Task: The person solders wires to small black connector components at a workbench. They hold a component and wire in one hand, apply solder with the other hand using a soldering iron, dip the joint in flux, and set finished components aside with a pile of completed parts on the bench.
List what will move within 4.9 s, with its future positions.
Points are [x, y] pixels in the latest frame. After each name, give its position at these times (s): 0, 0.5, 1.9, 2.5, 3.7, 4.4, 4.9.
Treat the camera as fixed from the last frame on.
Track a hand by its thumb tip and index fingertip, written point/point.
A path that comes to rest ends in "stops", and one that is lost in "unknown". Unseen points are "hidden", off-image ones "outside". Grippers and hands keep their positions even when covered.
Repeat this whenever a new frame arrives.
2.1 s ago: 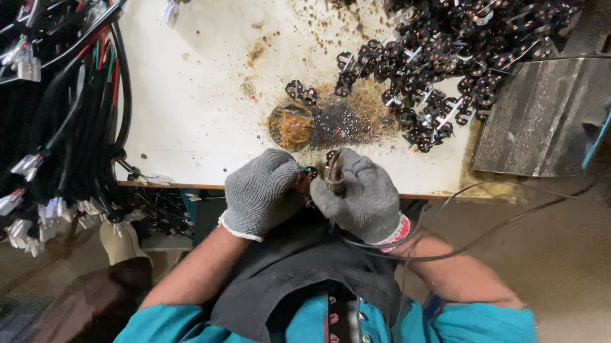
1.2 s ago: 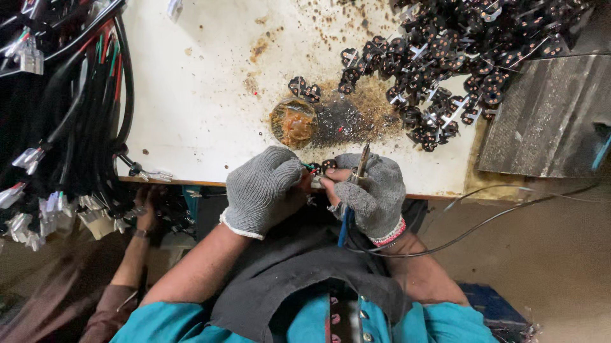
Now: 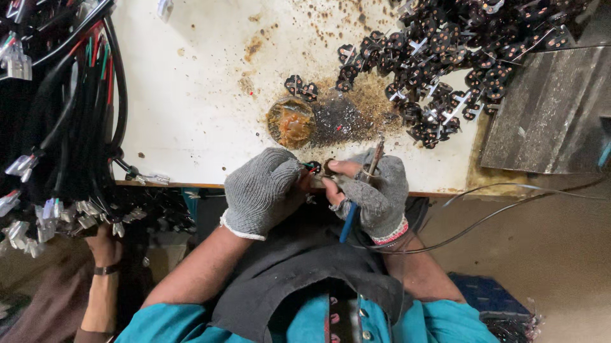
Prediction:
blue-handled soldering iron: [361, 191] [362, 193] [365, 192] [372, 175] [360, 173] [412, 227] [382, 221]
black cable with round connector attached: [305, 169] [306, 168] [317, 177] hidden hidden hidden hidden
black cable with red and green wires: hidden hidden hidden hidden outside [299, 207] [313, 213]
small round black connector: [329, 166] hidden [349, 159] [346, 160] [328, 161] stops
left hand: [307, 179]/[299, 173] [309, 177]/[299, 173] [312, 190]/[313, 180] unknown
right hand: [327, 179]/[338, 183] [324, 180]/[345, 189] [327, 187]/[330, 165] [352, 164]/[348, 144] [325, 167]/[338, 157] [348, 214]/[349, 198] [330, 211]/[332, 207]

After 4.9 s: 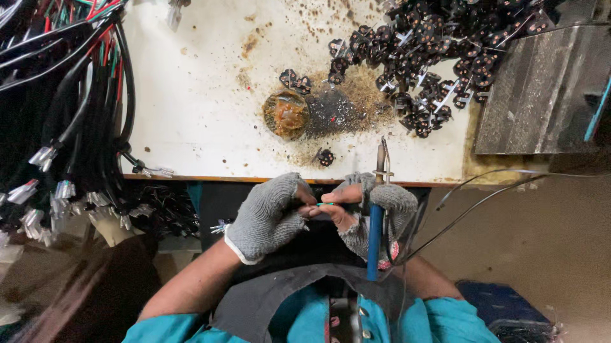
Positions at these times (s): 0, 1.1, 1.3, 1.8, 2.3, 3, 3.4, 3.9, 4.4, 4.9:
blue-handled soldering iron: [377, 210] [366, 195] [366, 192] [372, 193] [371, 174] [342, 183] [365, 205] [364, 212] [356, 218] [354, 217]
black cable with red and green wires: [310, 205] [303, 191] [302, 191] [301, 207] [240, 137] [260, 188] [297, 180] [301, 178] stops
left hand: [311, 211]/[305, 204] [306, 195]/[306, 188] [304, 202]/[306, 189] [307, 200]/[300, 197] [264, 137]/[253, 137] [284, 179]/[277, 178] [301, 185]/[302, 174] [304, 185]/[303, 174] [306, 182]/[297, 176] [310, 181]/[300, 174]
right hand: [326, 202]/[328, 197] [322, 187]/[325, 189] [322, 187]/[326, 188] [327, 191]/[331, 190] [336, 161]/[342, 155] [315, 178]/[327, 166] [345, 218]/[352, 185] [343, 206]/[343, 194] [340, 213]/[338, 201] [339, 212]/[340, 206]

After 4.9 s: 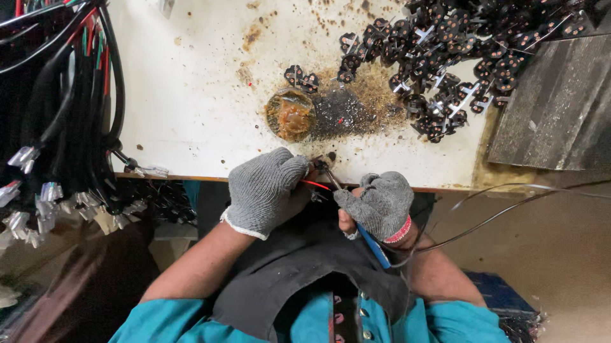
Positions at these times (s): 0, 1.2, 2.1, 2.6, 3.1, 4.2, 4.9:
blue-handled soldering iron: [355, 217] [354, 220] [361, 205] [377, 185] [366, 179] [379, 188] [394, 187]
black cable with red and green wires: [306, 180] [307, 180] [307, 180] [307, 178] [309, 179] [311, 181] [251, 165]
small round black connector: [320, 166] [320, 166] [320, 166] [320, 165] [319, 166] [325, 159] [249, 119]
left hand: [312, 181]/[302, 174] [307, 186]/[304, 172] [309, 182]/[304, 173] [309, 178]/[306, 174] [311, 187]/[307, 169] [317, 191]/[317, 182] [280, 156]/[261, 162]
right hand: [340, 211]/[341, 206] [338, 211]/[342, 216] [346, 205]/[353, 205] [352, 176]/[356, 165] [335, 170]/[333, 160] [337, 186]/[358, 179] [345, 173]/[354, 170]

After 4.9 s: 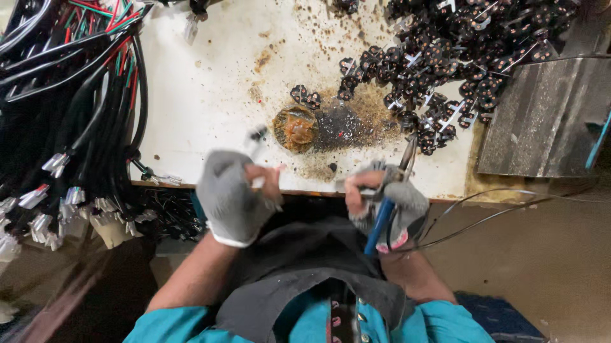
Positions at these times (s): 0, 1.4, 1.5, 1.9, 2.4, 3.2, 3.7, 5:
blue-handled soldering iron: [390, 197] [362, 200] [369, 199] [342, 193] [346, 190] [345, 190] [356, 221] [362, 224]
black cable with red and green wires: [258, 176] [290, 199] [300, 199] [309, 192] [303, 174] [306, 175] stops
small round black connector: [258, 133] [313, 183] [324, 184] [318, 187] [315, 175] stops
left hand: [284, 168]/[267, 173] [296, 221]/[285, 214] [308, 220]/[299, 215] [307, 211]/[300, 204] [305, 185]/[299, 179] [308, 176]/[299, 173] [309, 180]/[298, 178] [311, 181]/[300, 179]
right hand: [345, 184]/[353, 182] [320, 196]/[332, 176] [319, 196]/[332, 176] [319, 192]/[318, 176] [319, 181]/[329, 175] [317, 192]/[325, 171] [338, 213]/[339, 203] [344, 217]/[341, 201]

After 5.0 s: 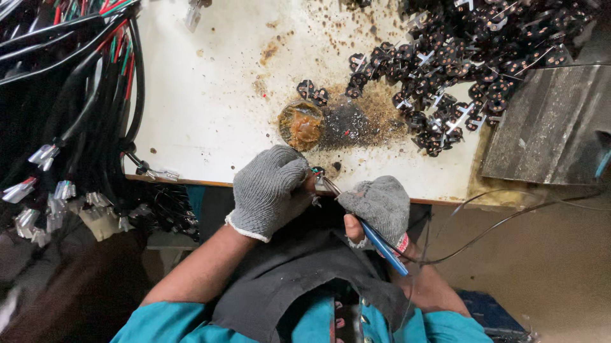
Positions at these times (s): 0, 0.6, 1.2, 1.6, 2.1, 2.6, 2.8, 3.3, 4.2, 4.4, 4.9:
blue-handled soldering iron: [363, 224] [356, 226] [361, 223] [365, 225] [367, 224] [368, 225] [361, 223] [365, 223] [364, 192] [371, 184] [367, 192]
right hand: [345, 216]/[343, 201] [342, 214]/[336, 208] [345, 216]/[341, 202] [344, 221]/[341, 205] [350, 218]/[347, 202] [350, 218]/[349, 203] [348, 216]/[346, 202] [349, 215]/[348, 199] [343, 181]/[351, 162] [339, 174]/[340, 165] [335, 179]/[337, 167]

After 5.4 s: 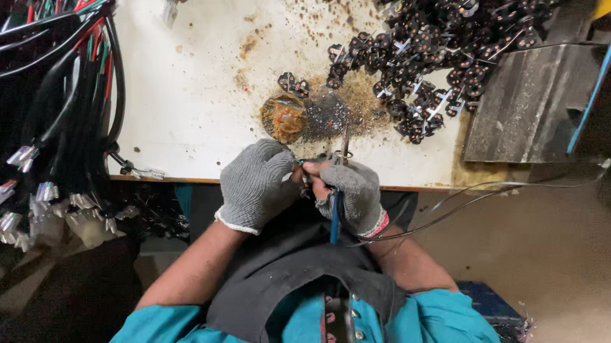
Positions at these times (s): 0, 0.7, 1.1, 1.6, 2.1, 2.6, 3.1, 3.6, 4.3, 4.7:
blue-handled soldering iron: [339, 186] [419, 174] [366, 180] [365, 179] [346, 164] [347, 185] [358, 179] [348, 181] [373, 175] [352, 170]
black cable with red and green wires: [298, 165] [299, 163] [299, 165] [298, 164] [298, 163] [300, 165] [300, 162] [303, 171] [267, 179] hidden
small round black connector: hidden [377, 146] [333, 163] [331, 168] [320, 157] [327, 156] [325, 155] [325, 155] [325, 155] hidden
left hand: [299, 167]/[289, 168] [301, 166]/[293, 164] [302, 169]/[293, 166] [300, 167]/[292, 164] [300, 169]/[293, 162] [300, 168]/[293, 167] [302, 168]/[294, 162] [303, 175]/[298, 170] [251, 196]/[250, 183] [345, 143]/[354, 86]
right hand: [317, 176]/[311, 167] [383, 150]/[406, 142] [341, 167]/[347, 158] [339, 171]/[336, 164] [328, 161]/[329, 148] [328, 176]/[325, 167] [317, 179]/[326, 168] [311, 186]/[316, 164] [319, 179]/[336, 147] [336, 165]/[330, 149]

